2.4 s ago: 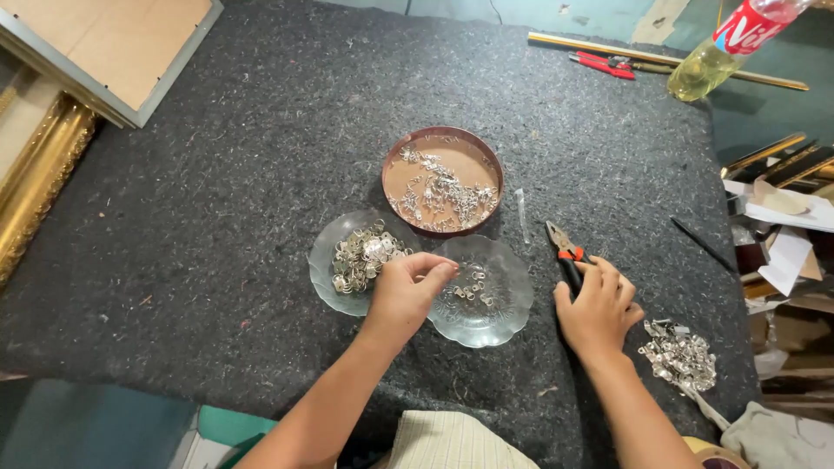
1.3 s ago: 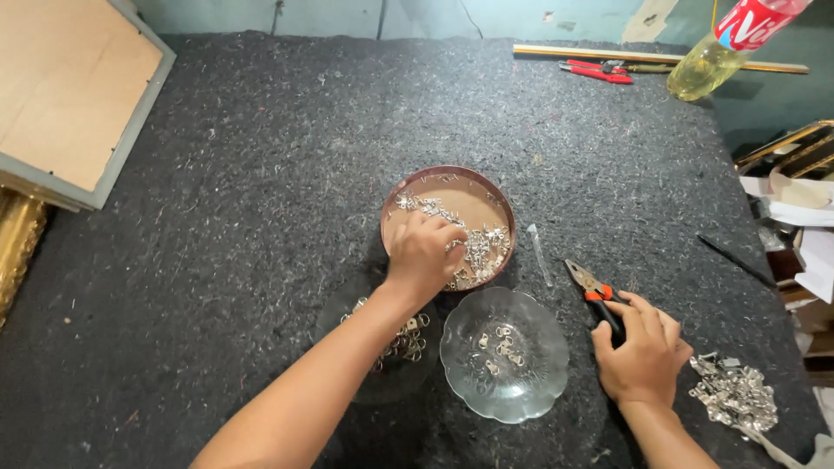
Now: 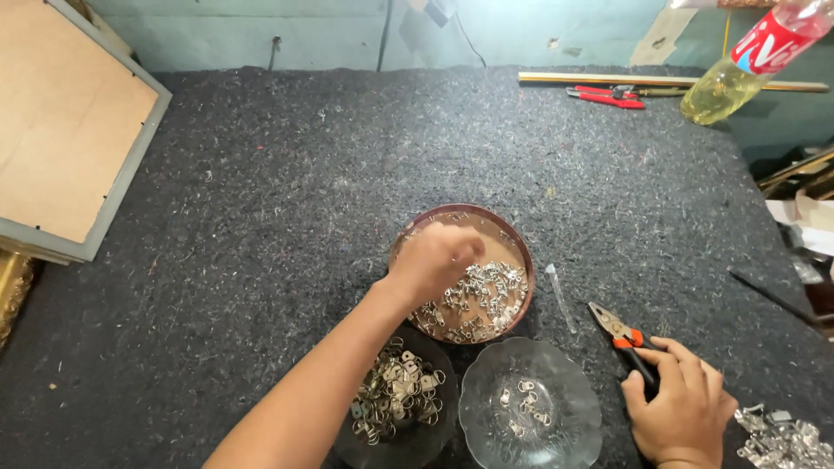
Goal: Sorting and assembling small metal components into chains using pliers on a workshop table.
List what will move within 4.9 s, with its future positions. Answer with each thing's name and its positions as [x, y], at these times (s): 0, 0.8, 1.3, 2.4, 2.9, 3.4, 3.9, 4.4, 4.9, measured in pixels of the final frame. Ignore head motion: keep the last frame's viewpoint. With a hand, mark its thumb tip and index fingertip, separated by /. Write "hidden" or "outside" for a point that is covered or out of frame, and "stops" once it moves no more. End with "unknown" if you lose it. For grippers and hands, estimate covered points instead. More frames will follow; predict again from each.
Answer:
small metal ring hanger: hidden hidden hidden [502, 433] outside outside outside outside outside
left hand: [465, 249]/[481, 258] [467, 272]/[477, 269] [487, 270]/[484, 274] [501, 447]/[505, 443] outside outside outside outside outside
right hand: [634, 378]/[639, 356] [635, 378]/[638, 355] [638, 379]/[640, 359] [663, 391]/[662, 375] outside outside outside outside outside

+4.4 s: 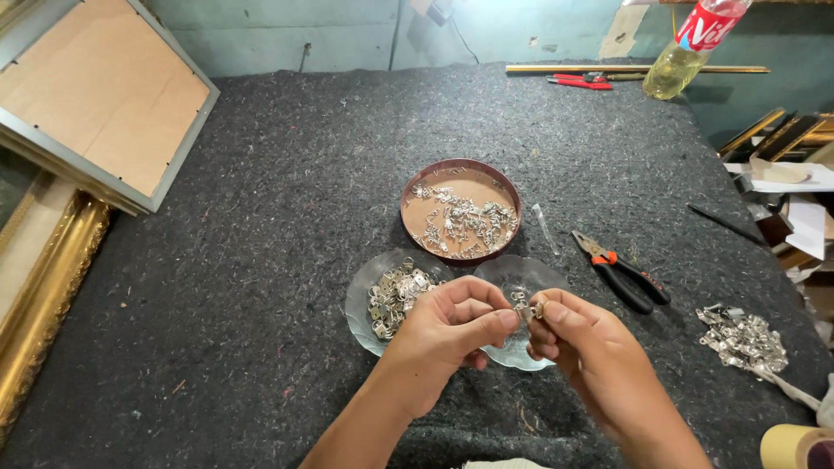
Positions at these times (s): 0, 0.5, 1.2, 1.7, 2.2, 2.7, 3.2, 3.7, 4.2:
small metal ring hanger: [534, 310] [536, 316] [516, 303] [514, 302] [524, 311] [531, 307] [538, 312] stops
left hand: [517, 317]/[505, 315] [524, 314]/[518, 315] [506, 300]/[498, 305] [507, 302]/[503, 300] [516, 311]/[509, 309] [533, 321]/[523, 306] [532, 317]/[530, 310] [540, 324]/[543, 317] [528, 321]/[533, 315]
right hand: [543, 305]/[534, 318] [534, 312]/[525, 332] [555, 312]/[522, 313] [547, 316]/[519, 311] [535, 309]/[521, 319] [545, 307]/[540, 320] [552, 313]/[549, 327] [558, 311]/[553, 331] [552, 320]/[549, 327]

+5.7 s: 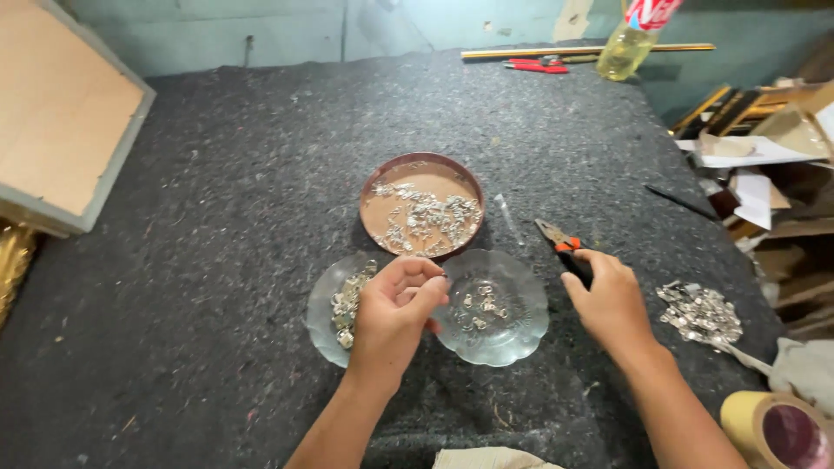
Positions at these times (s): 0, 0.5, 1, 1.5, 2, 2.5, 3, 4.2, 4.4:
pliers with orange and black handles: [569, 249] [569, 246] [537, 268] [527, 275] [535, 284] [538, 294] [570, 262] [567, 248] [567, 248]
small metal ring hanger: [444, 276] [446, 260] [454, 262] [447, 268] [452, 268] [458, 276] [444, 269] hidden hidden
left hand: [443, 282]/[444, 280] [443, 264]/[445, 261] [442, 268]/[442, 268] [438, 271]/[440, 273] [439, 269]/[444, 274] [446, 280]/[447, 287] [436, 268]/[446, 267] [340, 273]/[350, 262] [337, 266]/[347, 262]
right hand: [568, 276]/[576, 257] [566, 254]/[574, 277] [535, 296]/[539, 276] [529, 307]/[529, 263] [538, 312]/[547, 281] [541, 317]/[543, 292] [565, 280]/[588, 285] [491, 247]/[498, 232] [437, 234]/[440, 231]

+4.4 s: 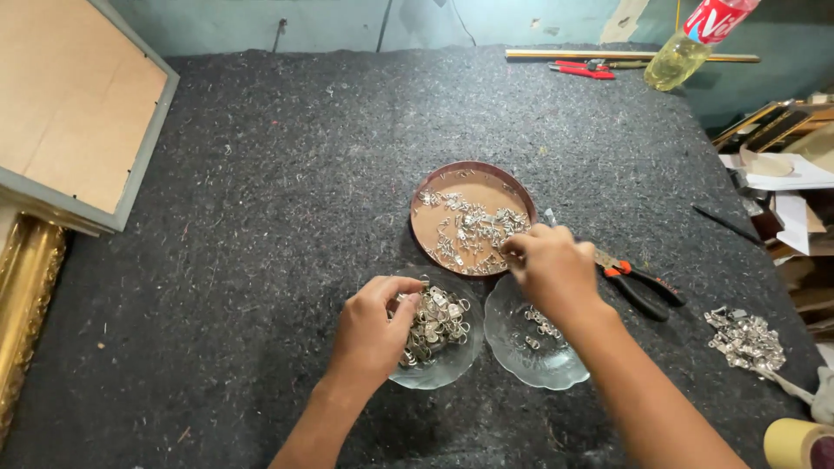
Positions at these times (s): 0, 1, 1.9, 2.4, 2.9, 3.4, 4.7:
small metal ring hanger: hidden [481, 238] [498, 248] [499, 248] [504, 264] [497, 297] [504, 337]
left hand: [415, 296]/[421, 290] [450, 257]/[453, 254] [457, 247]/[456, 253] [490, 232]/[489, 232] [495, 260]/[502, 258] [486, 304]/[476, 297] [500, 346]/[489, 348]
right hand: [505, 260]/[505, 255] [489, 246]/[486, 243] [503, 253]/[498, 253] [503, 258]/[497, 253] [509, 272]/[505, 269] [510, 303]/[509, 296] [514, 349]/[509, 335]

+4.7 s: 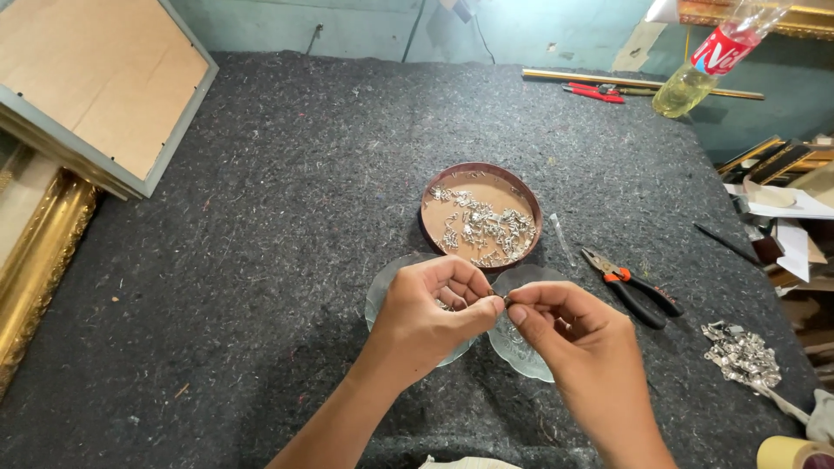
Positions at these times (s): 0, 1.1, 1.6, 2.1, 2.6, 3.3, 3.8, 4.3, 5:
small metal ring hanger: [506, 300] [505, 295] [506, 296] [501, 295] [497, 293] [500, 281] [490, 273] [489, 269] [483, 277]
left hand: [501, 303]/[490, 305] [498, 320]/[500, 287] [490, 307]/[497, 291] [492, 288]/[492, 288] [488, 296]/[501, 277] [490, 284]/[503, 271] [482, 273]/[493, 267] [480, 269]/[491, 271] [478, 268]/[484, 282]
right hand: [514, 314]/[510, 302] [516, 298]/[510, 298] [524, 297]/[522, 297] [512, 300]/[517, 299] [501, 307]/[514, 302] [501, 289]/[530, 282] [494, 279]/[493, 275] [494, 281]/[498, 270] [492, 288]/[487, 285]

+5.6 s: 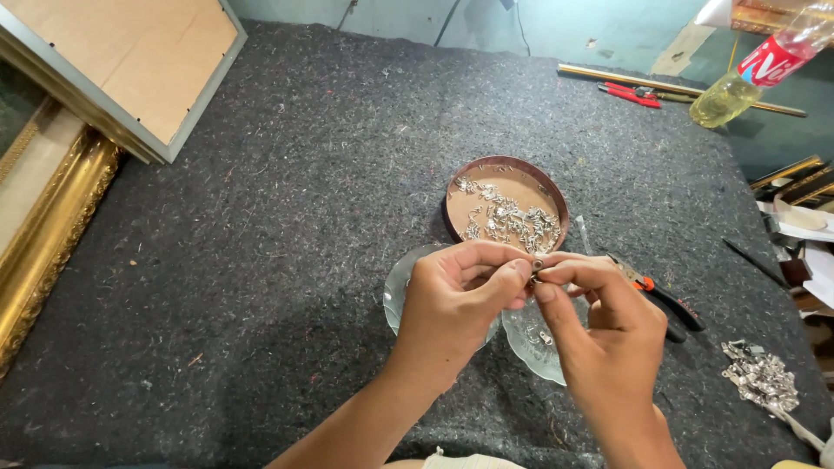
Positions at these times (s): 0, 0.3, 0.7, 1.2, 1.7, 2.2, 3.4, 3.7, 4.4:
pliers with orange and black handles: [644, 287] [644, 287] [644, 287] [644, 287] [644, 287] [644, 287] [579, 248] [525, 289] [539, 351]
small metal ring hanger: [536, 270] [543, 268] [552, 274] [559, 274] [555, 277] [551, 266] [491, 219] [479, 212] [494, 264]
left hand: [525, 268]/[533, 268] [527, 269]/[539, 264] [540, 281]/[546, 269] [550, 282]/[551, 276] [548, 285]/[552, 276] [542, 275]/[545, 284] [480, 219]/[487, 223] [468, 212]/[479, 211] [479, 261]/[495, 261]
right hand: [542, 285]/[545, 280] [548, 284]/[553, 278] [558, 286]/[565, 290] [571, 280]/[613, 289] [570, 281]/[625, 296] [583, 276]/[603, 285] [586, 261]/[551, 253] [539, 293]/[494, 301] [550, 352]/[517, 390]

